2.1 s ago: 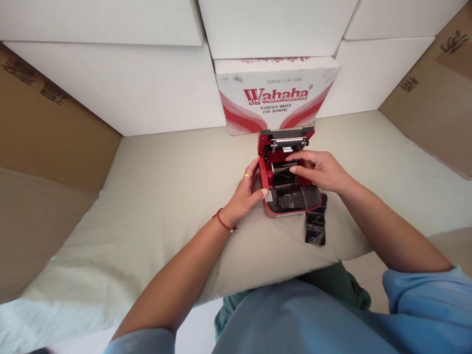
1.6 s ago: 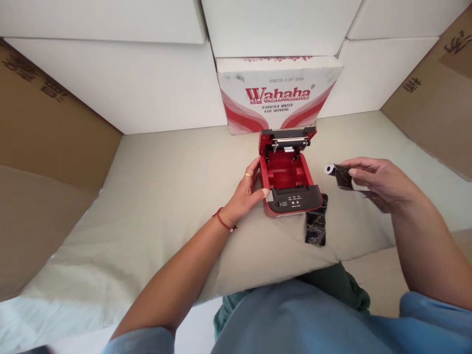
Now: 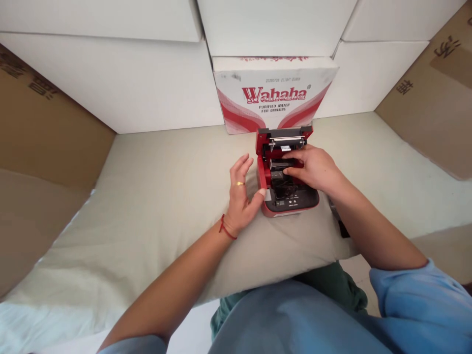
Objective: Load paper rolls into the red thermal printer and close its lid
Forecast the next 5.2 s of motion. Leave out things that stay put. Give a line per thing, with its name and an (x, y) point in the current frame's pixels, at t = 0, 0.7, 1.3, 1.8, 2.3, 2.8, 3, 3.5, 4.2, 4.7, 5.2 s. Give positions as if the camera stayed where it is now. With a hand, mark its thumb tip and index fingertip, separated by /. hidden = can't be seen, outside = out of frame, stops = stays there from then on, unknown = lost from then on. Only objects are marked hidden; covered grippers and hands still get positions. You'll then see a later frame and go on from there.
red thermal printer's hinged lid: (285, 139) (284, 138) (285, 161) (286, 162) (290, 163) (285, 139) stops
left hand: (264, 192)/(255, 160) (278, 214)/(295, 207) (275, 215)/(292, 212) (254, 194)/(272, 184) (263, 191)/(267, 177) (268, 195)/(249, 154) (268, 194)/(252, 154) (265, 195)/(256, 158) stops
right hand: (284, 170)/(278, 160) (315, 127)/(304, 125) (323, 168)/(298, 171) (314, 180)/(297, 178) (309, 211)/(292, 198) (310, 216)/(298, 209) (313, 210)/(301, 209) (287, 174)/(282, 175) (289, 171)/(280, 173) (289, 174)/(280, 171) (288, 169)/(278, 162)

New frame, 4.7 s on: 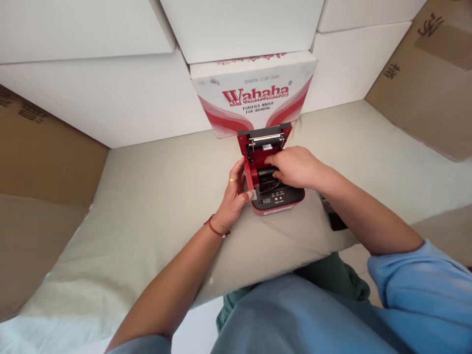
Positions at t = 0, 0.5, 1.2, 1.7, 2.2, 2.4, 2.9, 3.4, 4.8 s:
black paper roll: (333, 214) (333, 214) (333, 214) (328, 189) (347, 197) (310, 185) (269, 167) (268, 175) (268, 175)
black paper roll: (267, 177) (268, 166) (318, 200) (303, 208) stops
left hand: (254, 196)/(245, 159) (254, 195)/(245, 159) (253, 195)/(244, 159) (253, 195)/(244, 159) (252, 194)/(245, 159) (252, 195)/(245, 159) (253, 195)/(244, 158) (253, 194)/(245, 159) (266, 216)/(285, 205)
right hand: (277, 172)/(269, 170) (276, 167)/(267, 161) (320, 200)/(307, 196) (333, 179)/(327, 176) (353, 197)/(340, 191) (321, 187)/(309, 177) (272, 166)/(265, 159) (280, 165)/(273, 167) (301, 128)/(274, 134)

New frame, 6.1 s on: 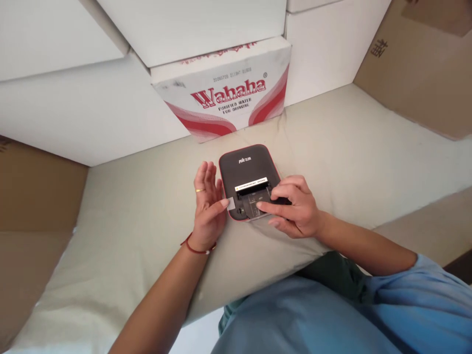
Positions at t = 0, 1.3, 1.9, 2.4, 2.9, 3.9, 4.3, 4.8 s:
black paper roll: (249, 178) (249, 178) (253, 176) (246, 171) (248, 180) (259, 217) stops
black paper roll: (282, 201) (282, 201) (282, 201) (282, 201) (282, 201) (338, 188) (252, 169) (247, 178)
left hand: (231, 201)/(206, 164) (234, 201)/(221, 162) (239, 199)/(226, 160) stops
right hand: (266, 222)/(254, 207) (260, 166)/(256, 175) (262, 170)/(258, 167) (256, 170)/(251, 163) unknown

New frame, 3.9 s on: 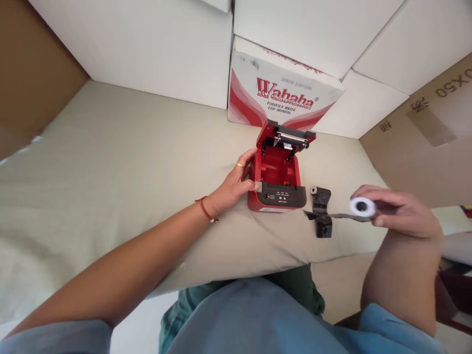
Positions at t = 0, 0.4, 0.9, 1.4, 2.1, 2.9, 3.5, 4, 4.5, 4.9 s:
red thermal printer's hinged lid: (287, 136) (287, 136) (287, 136) (287, 136) (285, 141) (281, 159) (285, 136) stops
black paper roll: (361, 207) (279, 168) (274, 174) stops
left hand: (260, 187)/(260, 149) (260, 187)/(260, 150) (260, 187)/(260, 150) (262, 197)/(265, 167) (271, 212)/(292, 208) (248, 182)/(271, 172) (257, 188)/(250, 143) (261, 189)/(256, 146) (260, 187)/(259, 150) (261, 187)/(259, 151)
right hand: (357, 217)/(345, 203) (282, 174)/(280, 163) (289, 177)/(282, 171) (293, 214)/(281, 202) (321, 136)/(297, 132) (308, 181)/(288, 181) (304, 216)/(284, 196) (304, 211)/(285, 205) (285, 169)/(278, 168) (282, 173)/(277, 170)

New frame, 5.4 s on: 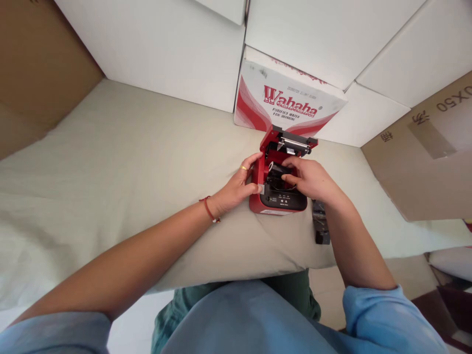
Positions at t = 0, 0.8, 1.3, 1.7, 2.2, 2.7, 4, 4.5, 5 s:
red thermal printer's hinged lid: (289, 142) (289, 142) (289, 142) (289, 142) (289, 142) (289, 142) (288, 150) (284, 165) (284, 166)
black paper roll: (319, 216) (319, 216) (320, 204) (370, 227) (280, 170) (276, 177) stops
black paper roll: (279, 172) (303, 222) (294, 228) stops
left hand: (264, 190)/(264, 154) (262, 189)/(263, 152) (262, 189)/(263, 152) (264, 189)/(264, 152) (263, 189)/(263, 153) (263, 189)/(263, 153) (272, 217)/(293, 212) (257, 193)/(276, 174) (258, 185)/(269, 180)
right hand: (284, 176)/(280, 168) (316, 208)/(310, 204) (317, 202)/(317, 196) (362, 231)/(347, 214) (282, 173)/(277, 161) (288, 175)/(282, 168) (324, 146)/(302, 141) (308, 192)/(291, 184) (310, 197)/(289, 187)

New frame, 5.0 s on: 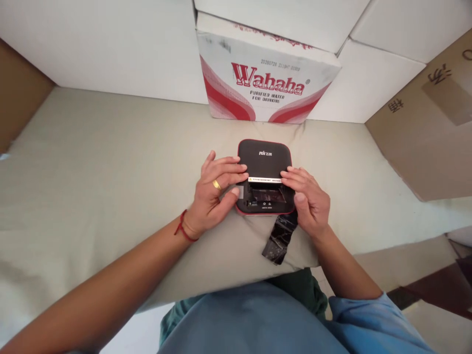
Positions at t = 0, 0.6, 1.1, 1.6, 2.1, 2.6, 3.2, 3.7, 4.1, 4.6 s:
red thermal printer's hinged lid: (265, 161) (271, 130) stops
black paper roll: (258, 174) (258, 174) (258, 174) (265, 169) (266, 170) (320, 203) (309, 231) stops
black paper roll: (283, 231) (283, 231) (283, 231) (283, 231) (283, 231) (283, 231) (305, 235) (273, 167) (265, 174) (260, 174)
left hand: (237, 188)/(250, 179) (243, 193)/(232, 142) (243, 191)/(241, 148) (244, 191)/(245, 148) (243, 191)/(245, 148) (243, 191)/(245, 148) (243, 191)/(244, 149) (244, 191)/(245, 148) (244, 190)/(245, 148) (242, 185)/(241, 150)
right hand: (297, 196)/(274, 185) (282, 231)/(264, 213) (274, 170)/(268, 176) (270, 170)/(267, 163) (272, 166)/(268, 160) (322, 199)/(322, 192) (311, 231)/(305, 220) (278, 170)/(272, 156) (270, 166)/(268, 149) (275, 225)/(260, 210)

